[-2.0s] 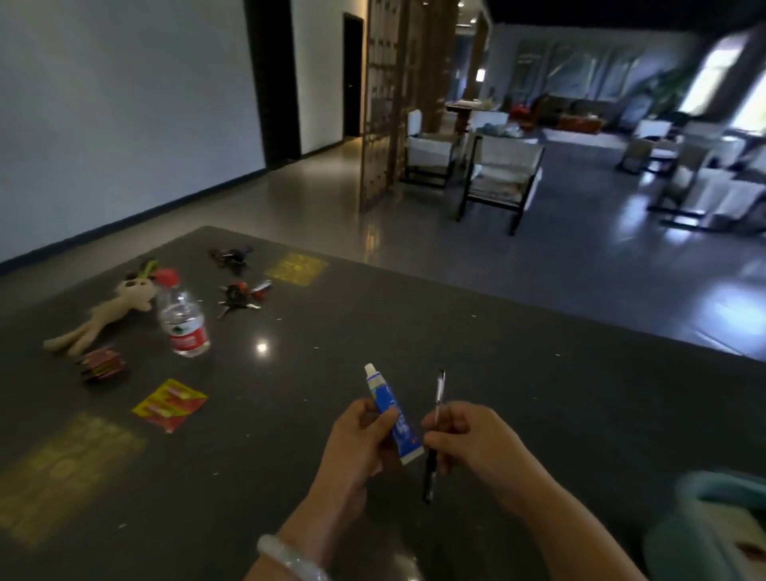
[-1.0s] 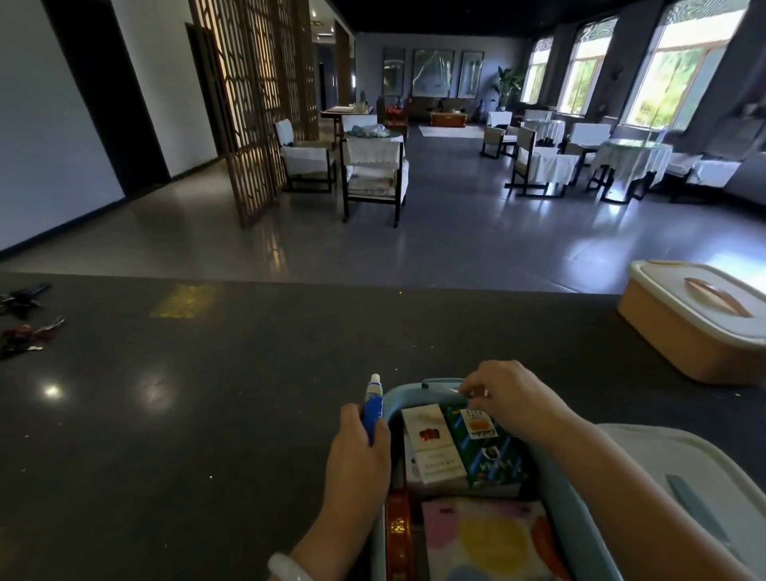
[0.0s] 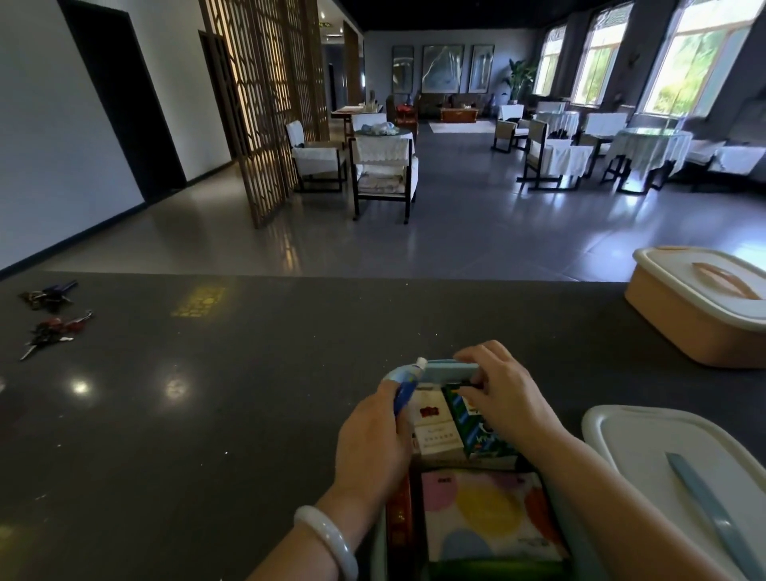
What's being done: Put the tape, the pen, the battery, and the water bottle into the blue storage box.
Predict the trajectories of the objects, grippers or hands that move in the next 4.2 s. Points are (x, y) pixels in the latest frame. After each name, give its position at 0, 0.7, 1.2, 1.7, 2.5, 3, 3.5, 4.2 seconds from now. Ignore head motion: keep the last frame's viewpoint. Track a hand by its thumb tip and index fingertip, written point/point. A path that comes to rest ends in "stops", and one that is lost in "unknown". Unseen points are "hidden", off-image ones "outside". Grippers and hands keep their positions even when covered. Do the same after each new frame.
blue ointment tube: (407, 388) (455, 406) (444, 394) (446, 393) (431, 397) (431, 397) (432, 397) hidden
left hand: (417, 402)/(416, 389) (395, 401)/(384, 375) (389, 398)/(386, 375) (387, 399)/(381, 371) (386, 399)/(381, 374) (387, 399)/(382, 374) (396, 408)/(391, 393) (45, 485)/(59, 477)
right hand: (457, 386)/(452, 361) (477, 410)/(471, 387) (462, 397)/(467, 387) (468, 395)/(473, 382) (425, 453)/(423, 405) (419, 455)/(426, 405) (418, 401)/(423, 383) (105, 437)/(108, 424)

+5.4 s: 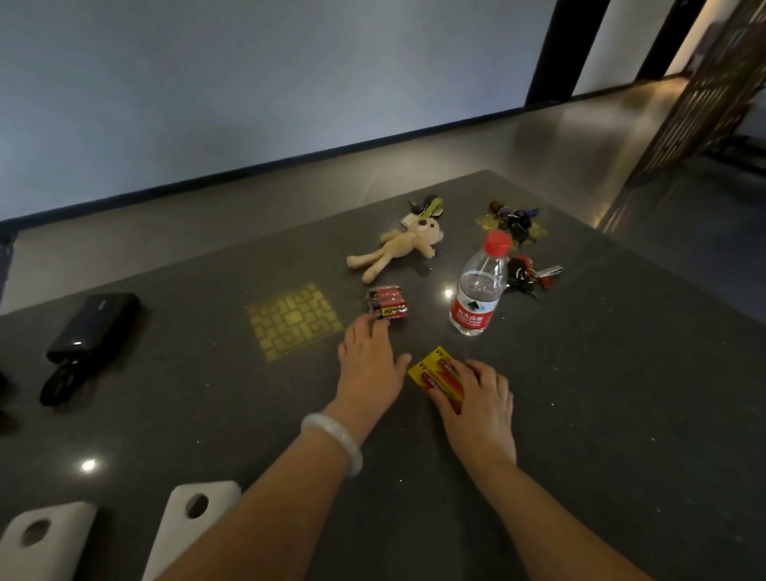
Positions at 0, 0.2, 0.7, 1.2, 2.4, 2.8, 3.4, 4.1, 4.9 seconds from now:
red battery pack: (387, 302) (396, 302) (400, 360) (533, 511) hidden hidden hidden hidden hidden
yellow carded battery pack: (438, 375) (437, 374) (448, 397) (697, 548) hidden hidden hidden hidden hidden
left hand: (407, 350)/(385, 313) (406, 319)/(386, 278) (408, 382)/(394, 336) (579, 557)/(553, 478) unknown
right hand: (435, 385)/(457, 354) (434, 385)/(457, 353) (439, 407)/(461, 378) (664, 564)/(730, 533) unknown

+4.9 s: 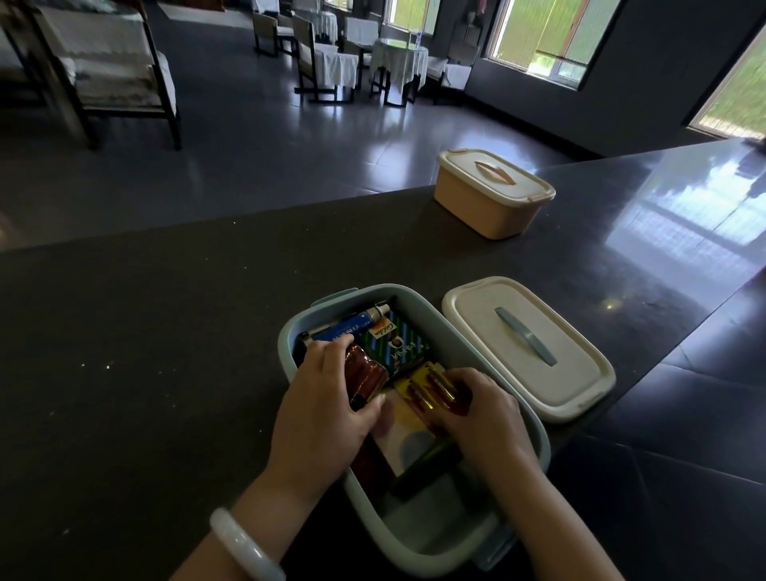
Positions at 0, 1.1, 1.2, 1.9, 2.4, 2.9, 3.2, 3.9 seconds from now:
red battery pack: (364, 375) (412, 406) (411, 409) (398, 406) (406, 404) stops
yellow carded battery pack: (430, 392) (460, 395) (460, 396) (440, 401) (441, 398) (438, 397) (441, 398) (446, 400)
left hand: (388, 402)/(357, 334) (424, 430)/(394, 370) (425, 432)/(391, 377) (409, 421)/(379, 376) (417, 409)/(388, 365) (419, 408)/(385, 377) (420, 409)/(385, 376) (412, 404)/(371, 368)
right hand: (424, 411)/(440, 366) (439, 362)/(430, 342) (447, 354)/(435, 343) (432, 396)/(405, 380) (431, 397)/(407, 377) (430, 396)/(407, 375) (430, 394)/(408, 373) (414, 363)/(398, 347)

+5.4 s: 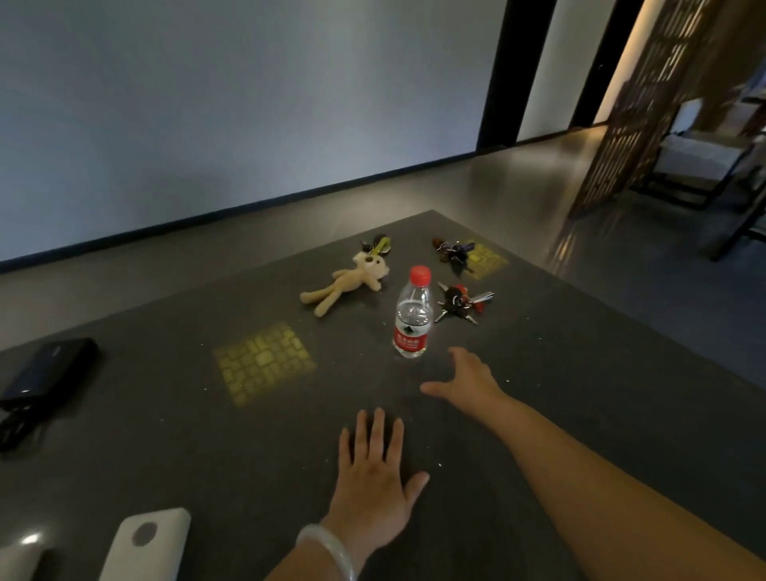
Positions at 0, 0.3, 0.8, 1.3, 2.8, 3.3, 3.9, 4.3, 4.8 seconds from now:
water bottle with red cap: (414, 314) (415, 312) (464, 381) outside hidden hidden hidden hidden hidden
left hand: (426, 468)/(399, 414) (428, 470)/(399, 415) (424, 469)/(398, 415) outside/(651, 551) unknown
right hand: (420, 386)/(453, 349) (390, 343)/(416, 316) (443, 412)/(465, 380) outside unknown

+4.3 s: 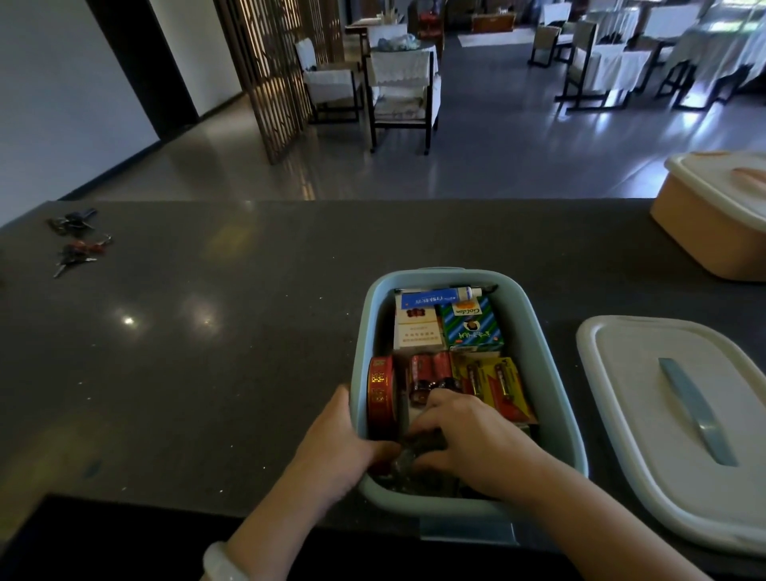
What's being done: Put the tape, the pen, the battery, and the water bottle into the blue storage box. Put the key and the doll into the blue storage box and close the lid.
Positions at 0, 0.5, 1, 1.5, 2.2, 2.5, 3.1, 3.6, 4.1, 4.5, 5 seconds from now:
key bunch with red charm: (81, 253) (81, 253) (81, 253) (81, 253) (81, 253) (81, 253) (78, 254) (101, 258) (107, 258) (111, 277) (151, 323)
key bunch with blue fob: (73, 222) (73, 222) (73, 222) (73, 222) (73, 222) (73, 222) (73, 222) (73, 222) (70, 229) (41, 258) (48, 328)
left hand: (407, 447)/(374, 390) (405, 449)/(374, 388) (404, 433)/(377, 393) (277, 380)/(265, 354) (27, 357)/(12, 342) (30, 329)/(12, 317) (50, 300)/(30, 294) (63, 244)/(49, 233) (77, 246)/(76, 236) (49, 278)/(52, 272) (49, 337)/(16, 309)
right hand: (407, 455)/(395, 432) (413, 461)/(398, 433) (415, 446)/(409, 420) (297, 376)/(284, 353) (40, 329)/(59, 307) (33, 306)/(56, 282) (56, 276)/(65, 242) (77, 264)/(85, 241) (81, 261)/(87, 240) (91, 278)/(98, 259) (116, 326)/(130, 294)

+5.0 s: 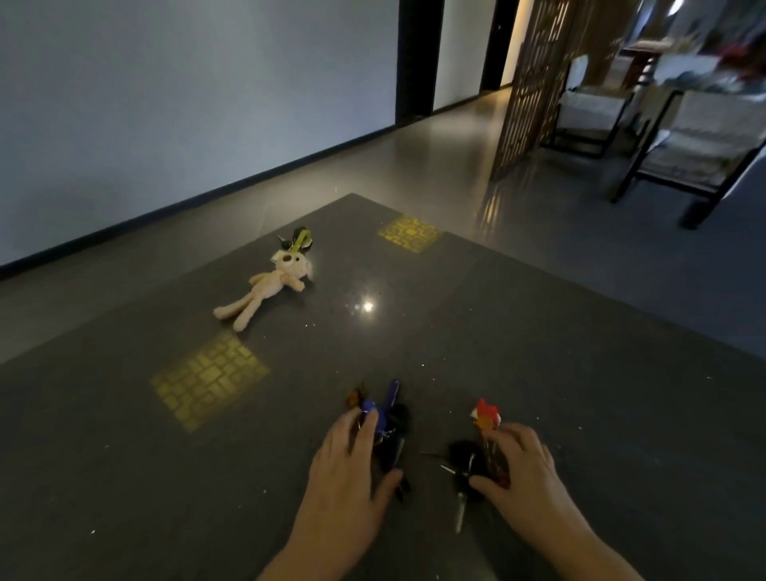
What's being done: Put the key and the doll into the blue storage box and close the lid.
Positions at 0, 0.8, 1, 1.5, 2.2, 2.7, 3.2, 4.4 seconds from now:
key bunch with red charm: (474, 455) (545, 524) (676, 545) hidden hidden hidden hidden hidden
key bunch with blue fob: (382, 425) (433, 488) (541, 501) outside hidden hidden hidden hidden
left hand: (401, 468)/(372, 400) (438, 499)/(434, 474) (557, 520)/(554, 489) outside unknown
right hand: (465, 478)/(479, 420) (554, 553)/(583, 533) (699, 577)/(735, 569) unknown

